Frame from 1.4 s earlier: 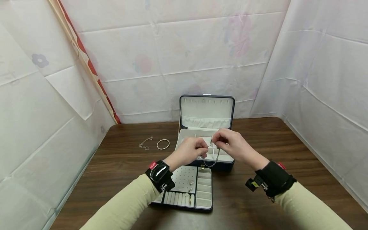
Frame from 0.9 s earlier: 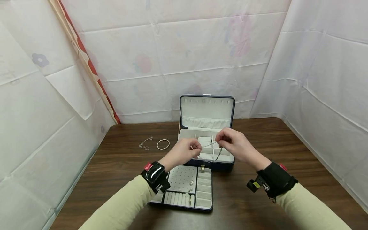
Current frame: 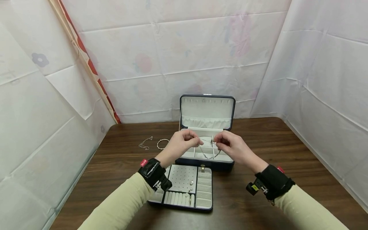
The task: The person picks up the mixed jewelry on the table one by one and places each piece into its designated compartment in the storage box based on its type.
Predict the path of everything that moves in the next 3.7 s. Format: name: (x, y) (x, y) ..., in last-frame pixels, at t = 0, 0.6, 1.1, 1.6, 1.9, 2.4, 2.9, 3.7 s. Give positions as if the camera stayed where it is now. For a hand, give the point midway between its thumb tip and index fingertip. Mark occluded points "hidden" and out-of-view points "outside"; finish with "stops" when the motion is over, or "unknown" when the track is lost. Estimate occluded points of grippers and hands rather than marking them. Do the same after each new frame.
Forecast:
thin silver chain necklace: (210, 152) (205, 153) (206, 154) (204, 156) (203, 156) (204, 155) (204, 157) (207, 159)
left hand: (195, 141) (200, 142) (204, 144) (205, 143) (203, 142) (202, 143) (203, 145) (203, 146)
right hand: (211, 144) (208, 153) (208, 156) (201, 150) stops

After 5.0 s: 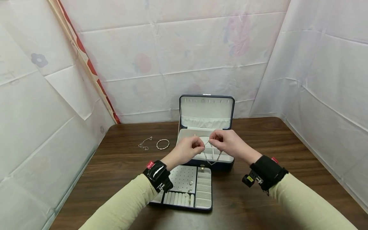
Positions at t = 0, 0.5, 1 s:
thin silver chain necklace: (212, 155) (217, 153) (218, 148)
left hand: (199, 150) (194, 152) (186, 158)
right hand: (206, 143) (208, 139) (210, 133)

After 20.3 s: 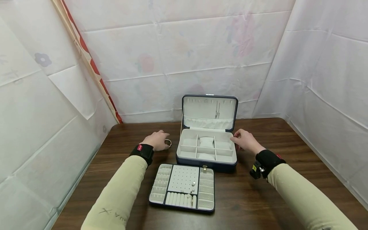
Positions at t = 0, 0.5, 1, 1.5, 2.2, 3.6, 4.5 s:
silver bangle: (166, 143) (167, 143) (168, 143) (168, 144) hidden hidden (192, 141)
left hand: (164, 140) (166, 143) (165, 146) (163, 145) (164, 144) (175, 136) (188, 144)

